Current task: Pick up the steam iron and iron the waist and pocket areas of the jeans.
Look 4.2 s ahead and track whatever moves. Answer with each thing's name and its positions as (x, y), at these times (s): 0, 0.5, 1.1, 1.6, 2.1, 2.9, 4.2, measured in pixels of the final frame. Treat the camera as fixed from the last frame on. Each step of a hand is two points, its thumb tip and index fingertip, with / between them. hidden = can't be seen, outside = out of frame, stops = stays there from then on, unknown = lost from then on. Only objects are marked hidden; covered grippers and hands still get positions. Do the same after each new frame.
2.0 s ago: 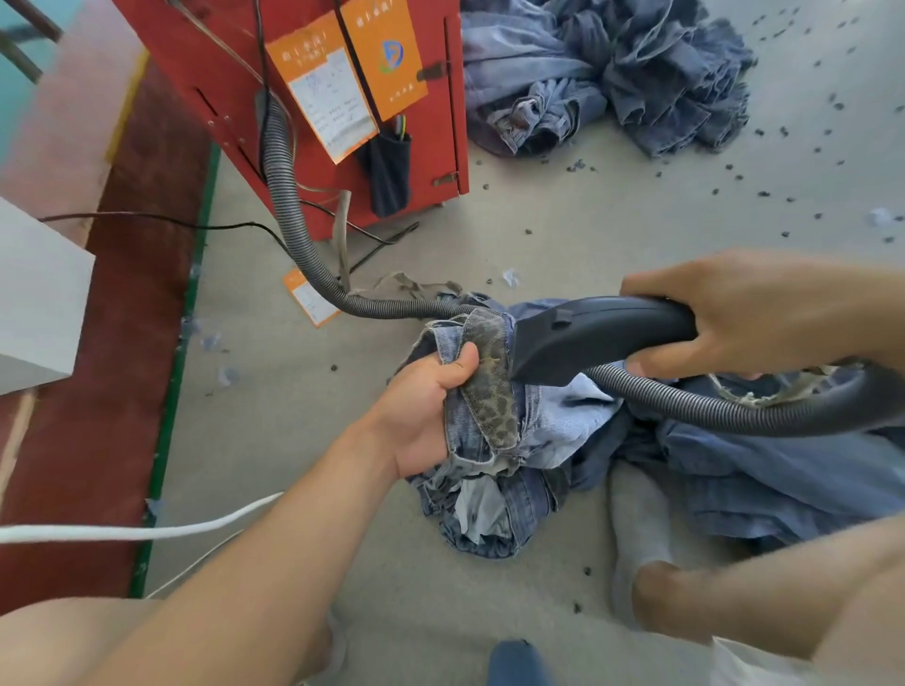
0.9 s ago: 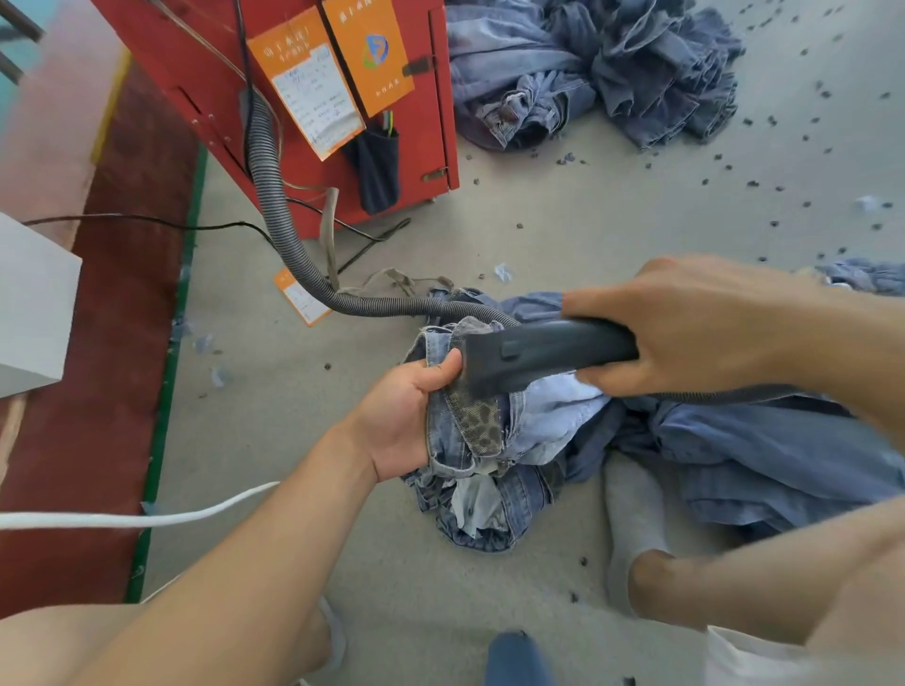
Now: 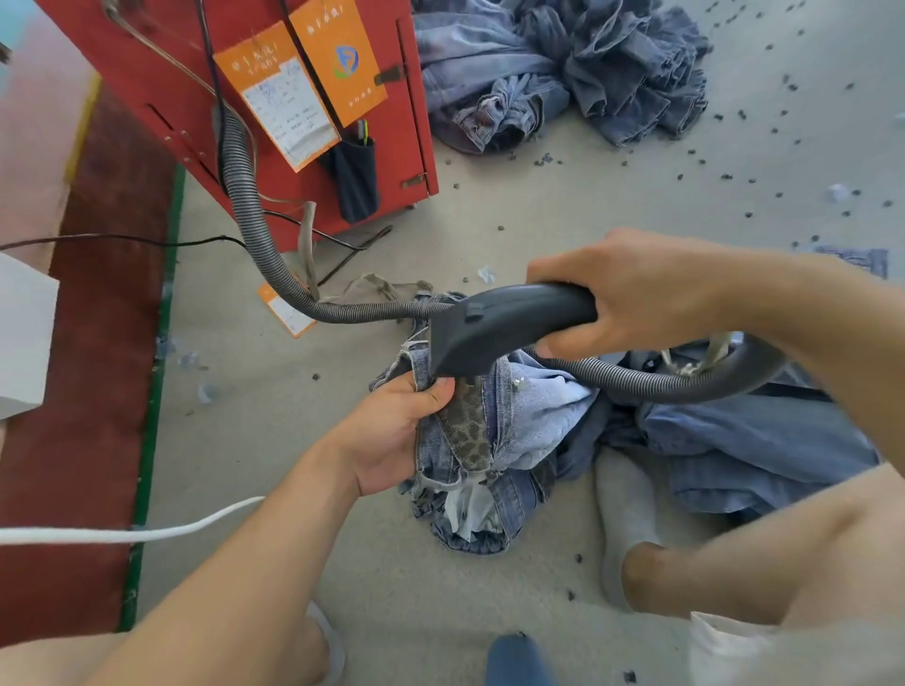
black handheld steam iron with hose: (509, 321) (525, 293) (556, 250) (486, 298) (526, 254) (510, 326) (547, 292)
blue jeans with patterned pocket flaps: (489, 417) (488, 415) (461, 393) (457, 397) (453, 394) (470, 393) (457, 390)
left hand: (458, 380)/(487, 376) (450, 373)/(484, 372) (412, 365)/(428, 359) (411, 373)/(434, 373) (412, 362)/(434, 354) (401, 358)/(438, 348) (415, 375)/(427, 336)
right hand: (542, 340)/(552, 320) (554, 316)/(563, 297) (570, 293)/(592, 277) (498, 329)/(517, 321) (530, 302)/(557, 295) (525, 370)/(541, 342) (560, 330)/(580, 330)

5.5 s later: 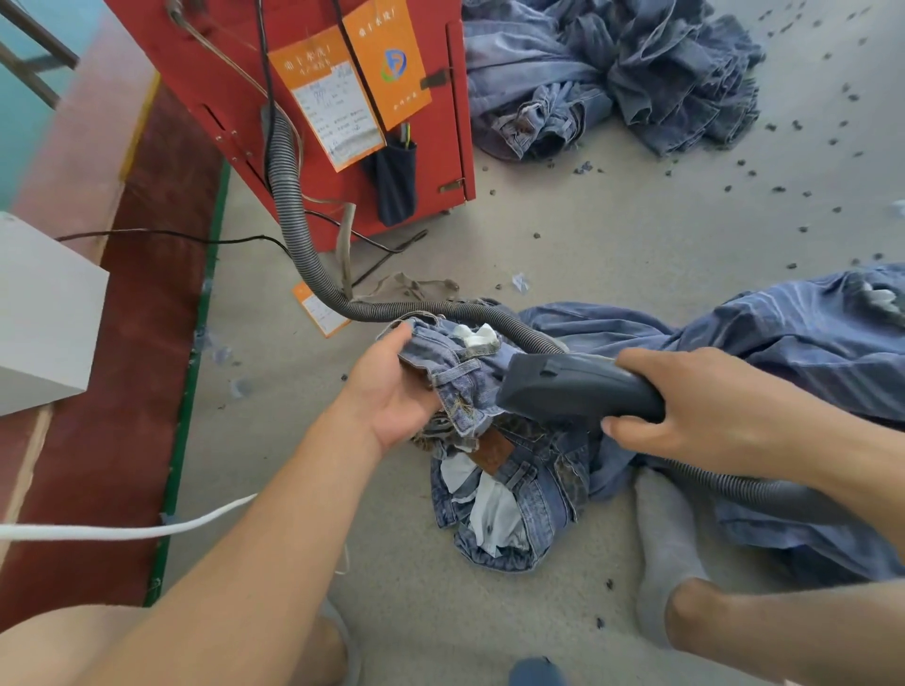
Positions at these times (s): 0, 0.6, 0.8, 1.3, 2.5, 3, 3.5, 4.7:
black handheld steam iron with hose: (580, 389) (599, 353) (585, 379) (549, 367) (545, 361) (595, 318) (579, 335) (571, 323)
blue jeans with patterned pocket flaps: (478, 389) (476, 382) (472, 398) (474, 398) (494, 415) (488, 410) (484, 412) (486, 398)
left hand: (416, 327)/(458, 334) (451, 345)/(454, 344) (455, 371)/(452, 364) (448, 338)/(477, 339) (431, 325)/(476, 324) (448, 426)/(419, 360) (472, 412)/(467, 396) (468, 368)/(497, 349)
right hand: (604, 420)/(626, 406) (622, 395)/(638, 383) (614, 415)/(632, 401) (566, 401)/(587, 393) (569, 392)/(594, 384) (612, 352)/(631, 353) (594, 367)/(616, 364) (593, 370)/(614, 364)

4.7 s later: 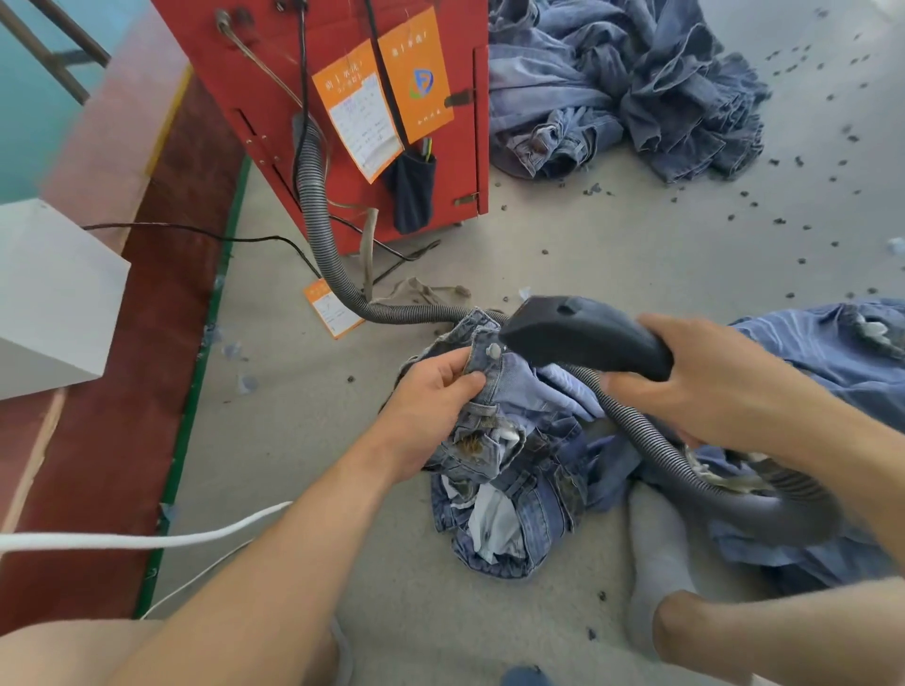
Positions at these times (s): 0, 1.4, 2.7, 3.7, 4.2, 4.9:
black handheld steam iron with hose: (585, 335) (608, 304) (587, 355) (560, 357) (543, 347) (574, 293)
blue jeans with patterned pocket flaps: (498, 403) (504, 404) (500, 418) (518, 420) (511, 421) (504, 397)
left hand: (482, 373)/(511, 357) (472, 389)/(493, 381) (482, 372)/(489, 388) (498, 399)/(515, 347) (493, 388)/(501, 337) (478, 386)/(491, 344)
right hand: (604, 380)/(624, 376) (617, 342)/(634, 357) (607, 392)/(624, 387) (577, 389)/(602, 381) (564, 378)/(584, 375) (575, 331)/(594, 341)

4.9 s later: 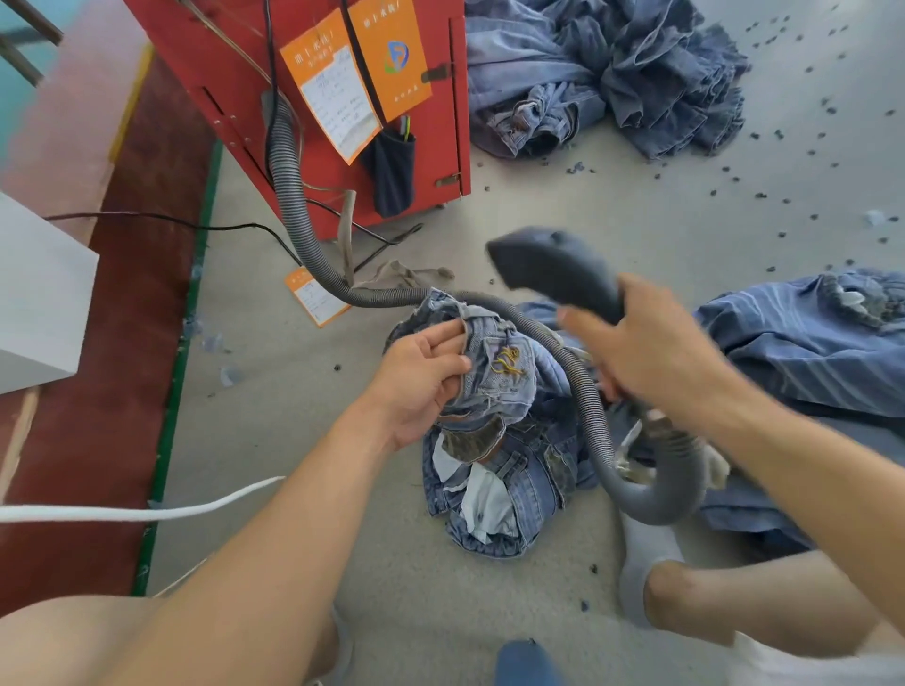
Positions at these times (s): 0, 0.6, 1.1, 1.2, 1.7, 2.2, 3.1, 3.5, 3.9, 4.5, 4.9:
black handheld steam iron with hose: (559, 270) (562, 272) (564, 346) (557, 362) (535, 323) (536, 296) (567, 301) (561, 294) (595, 277) (514, 389) (517, 393)
blue jeans with patterned pocket flaps: (492, 379) (495, 385) (485, 387) (489, 395) (502, 393) (505, 392) (518, 390) (526, 393) (492, 389) (490, 419) (489, 428)
left hand: (465, 369)/(477, 326) (471, 356)/(482, 325) (441, 334)/(463, 336) (442, 330)/(462, 332) (433, 310)/(488, 326) (432, 307)/(497, 327) (488, 345)/(491, 303) (504, 352)/(507, 290) (456, 345)/(462, 337) (448, 350)/(456, 337) (438, 340)/(476, 344)
right hand: (560, 309)/(580, 319) (569, 311)/(590, 313) (581, 380)/(609, 374) (577, 390)/(608, 384) (553, 358)/(564, 345) (551, 329)/(572, 321) (575, 341)/(609, 345) (568, 325)/(598, 332) (604, 318)/(635, 323) (536, 416)/(558, 395) (546, 421)/(559, 395)

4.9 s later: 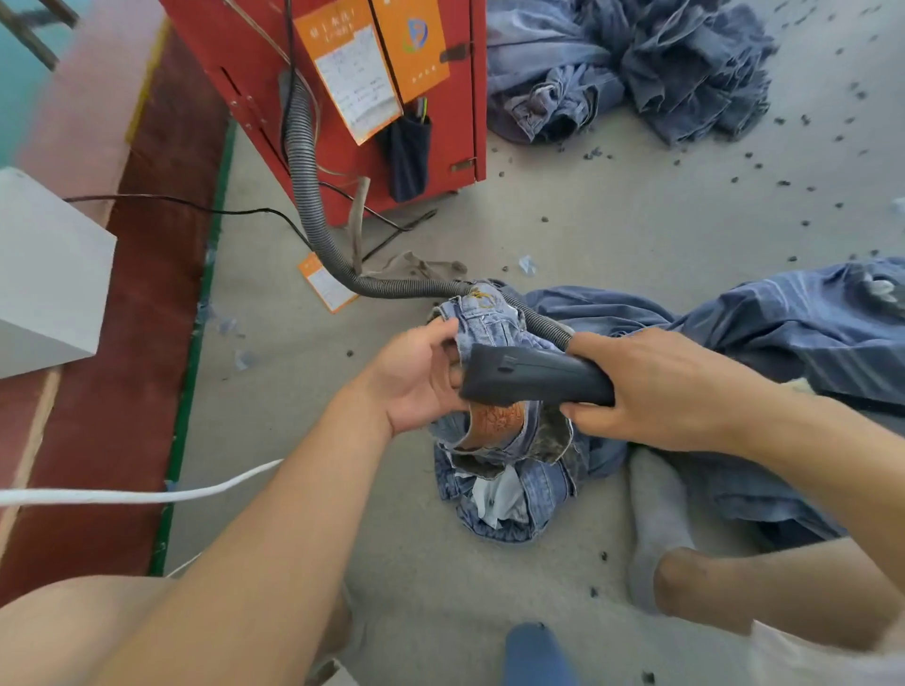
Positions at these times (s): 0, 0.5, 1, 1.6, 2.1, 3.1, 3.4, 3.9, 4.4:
black handheld steam iron with hose: (537, 376) (604, 333) (582, 373) (619, 326) (631, 317) (650, 292) (608, 268) (637, 252) (611, 264)
blue jeans with patterned pocket flaps: (506, 413) (488, 393) (479, 409) (495, 400) (503, 393) (529, 380) (522, 386) (511, 447) (504, 444)
left hand: (456, 324)/(493, 328) (455, 371)/(460, 368) (429, 365)/(454, 384) (464, 362)/(483, 378) (480, 395)/(477, 399) (488, 313)/(542, 339) (502, 342)/(533, 361) (487, 466)/(504, 455) (485, 411)/(503, 431)
right hand: (567, 405)/(580, 379) (625, 362)/(646, 351) (602, 389)/(613, 370) (642, 355)/(662, 345) (647, 344)/(669, 335) (673, 326)/(696, 316) (628, 304)/(653, 296) (653, 297)/(686, 290) (627, 305)/(662, 299)

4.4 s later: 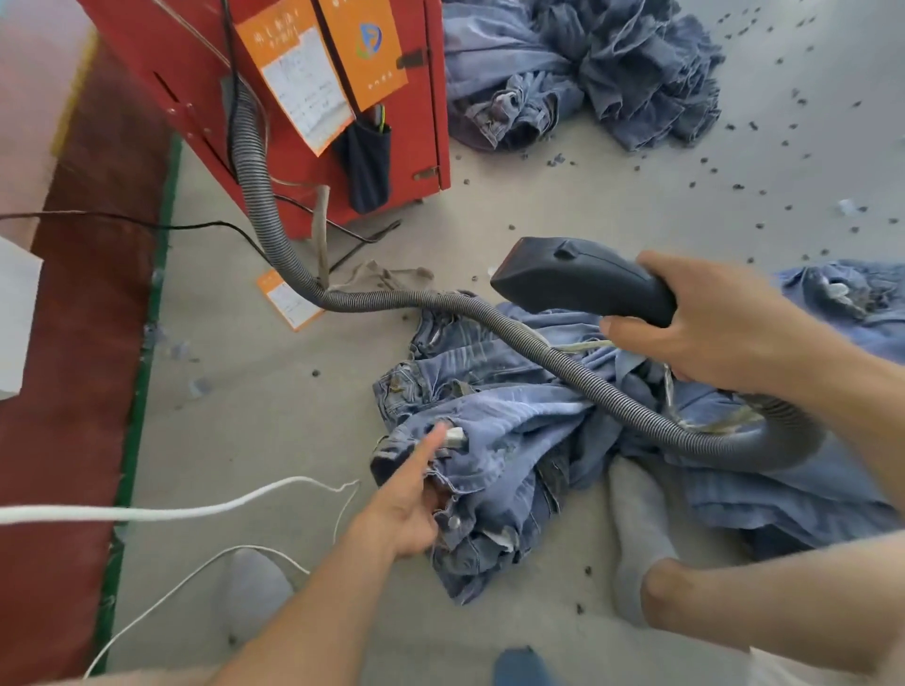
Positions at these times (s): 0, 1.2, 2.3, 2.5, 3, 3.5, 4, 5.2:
black handheld steam iron with hose: (583, 280) (637, 261) (625, 311) (611, 316) (608, 310) (632, 293) (636, 306) (561, 231)
blue jeans with patterned pocket flaps: (481, 467) (487, 416) (465, 411) (465, 415) (458, 417) (508, 384) (500, 377) (441, 410)
left hand: (459, 433)/(479, 452) (476, 365)/(471, 386) (453, 378)/(441, 383) (479, 409)/(422, 399) (465, 421)/(462, 411) (500, 353)/(514, 353) (490, 358)/(505, 355) (424, 415)/(444, 373)
right hand: (602, 323)/(637, 316) (669, 284)/(689, 259) (652, 333)/(667, 311) (641, 335)/(656, 317) (637, 330)/(650, 311) (662, 316)/(673, 290) (669, 314)/(672, 292) (570, 280)/(594, 264)

